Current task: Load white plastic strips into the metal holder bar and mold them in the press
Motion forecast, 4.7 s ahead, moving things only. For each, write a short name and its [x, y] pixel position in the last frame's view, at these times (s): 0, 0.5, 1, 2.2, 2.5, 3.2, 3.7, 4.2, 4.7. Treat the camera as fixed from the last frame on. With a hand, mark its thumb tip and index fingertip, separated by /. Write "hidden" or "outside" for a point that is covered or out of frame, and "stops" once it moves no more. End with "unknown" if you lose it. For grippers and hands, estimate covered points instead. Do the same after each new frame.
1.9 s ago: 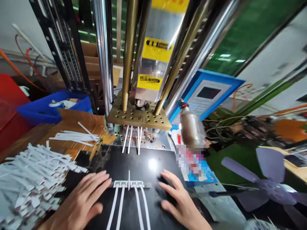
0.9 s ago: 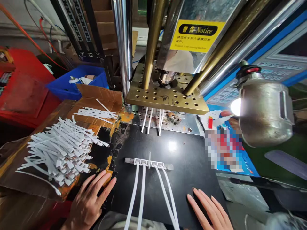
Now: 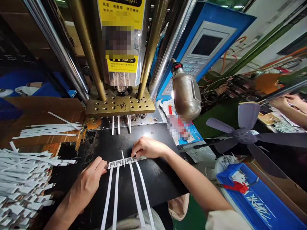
metal holder bar: [125, 162] [126, 163] [127, 164] hidden hidden [123, 170] [122, 169] [120, 169] [112, 174]
white plastic runner: [124, 162] [170, 151] hidden hidden hidden hidden hidden hidden hidden
set of four white strips: [126, 195] [126, 196] [127, 198] outside hidden hidden hidden hidden hidden
pair of white plastic strips: hidden hidden hidden hidden [82, 166] [131, 206] [128, 197] [125, 184] [123, 196]
pair of white plastic strips: hidden hidden hidden hidden hidden hidden hidden [54, 133] [73, 148]
right hand: [133, 156]/[130, 160] [172, 139]/[170, 136] [165, 165]/[159, 157] [92, 131]/[90, 133] unknown

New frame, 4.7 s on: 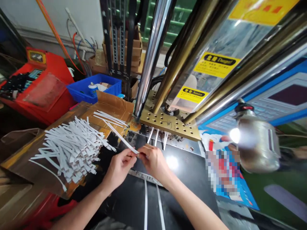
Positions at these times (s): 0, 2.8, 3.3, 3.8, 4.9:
metal holder bar: [146, 178] [155, 152] hidden hidden hidden
pair of white plastic strips: [153, 206] [142, 177] [160, 136] stops
pair of white plastic strips: [122, 139] [138, 177] [160, 136] stops
left hand: [135, 156]/[136, 152] [137, 147]/[140, 144] [160, 116]/[160, 112] [158, 118]/[158, 113] [101, 196]/[120, 181]
right hand: [139, 151]/[137, 154] [178, 183]/[173, 166] unknown

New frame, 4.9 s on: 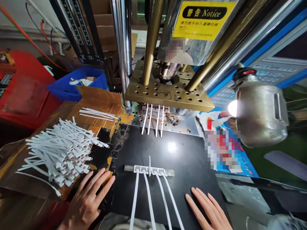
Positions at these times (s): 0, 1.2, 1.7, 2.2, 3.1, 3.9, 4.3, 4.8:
metal holder bar: [149, 171] [150, 171] [153, 171] [157, 171] [142, 178] [144, 175] [152, 174] [149, 170]
white plastic runner: [150, 169] [153, 170] [204, 172] hidden hidden hidden hidden hidden
set of four white strips: [153, 201] [154, 205] [156, 208] [158, 211] [24, 152] hidden hidden hidden
pair of white plastic strips: hidden hidden hidden hidden [94, 116] [105, 190] [149, 211] [148, 208]
left hand: [98, 193]/[115, 177] [129, 167]/[132, 163] unknown
right hand: [197, 216]/[187, 196] [162, 166]/[158, 169] [206, 157]/[202, 154] [207, 191]/[199, 178] [111, 122]/[113, 122] [151, 174]/[147, 178] [161, 177]/[156, 179] [159, 179]/[152, 177]

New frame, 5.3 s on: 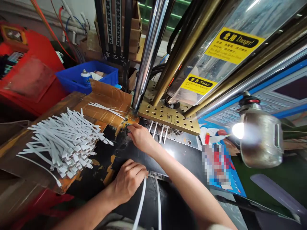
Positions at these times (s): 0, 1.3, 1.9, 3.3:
metal holder bar: [153, 175] [152, 172] [151, 171] [133, 139]
pair of white plastic strips: [158, 132] [158, 132] [158, 132] [155, 186]
pair of white plastic strips: [158, 132] [158, 132] [158, 132] [156, 187]
pair of white plastic strips: [150, 203] [144, 208] [144, 203] [117, 166]
pair of white plastic strips: hidden [151, 212] [147, 207] [113, 166]
left hand: [144, 174]/[146, 179] [135, 172]/[141, 173] [139, 172]/[143, 176] [110, 138]/[113, 135]
right hand: [130, 133]/[128, 132] [168, 181]/[166, 183] [167, 181]/[161, 183] [179, 175]/[166, 165]

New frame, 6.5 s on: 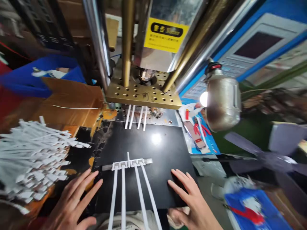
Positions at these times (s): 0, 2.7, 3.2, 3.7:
bundle of molded white strips: hidden outside [7, 207] outside
left hand: [93, 201]/[103, 180] [4, 160]/[27, 160] [30, 158]/[42, 159] [17, 165]/[33, 164]

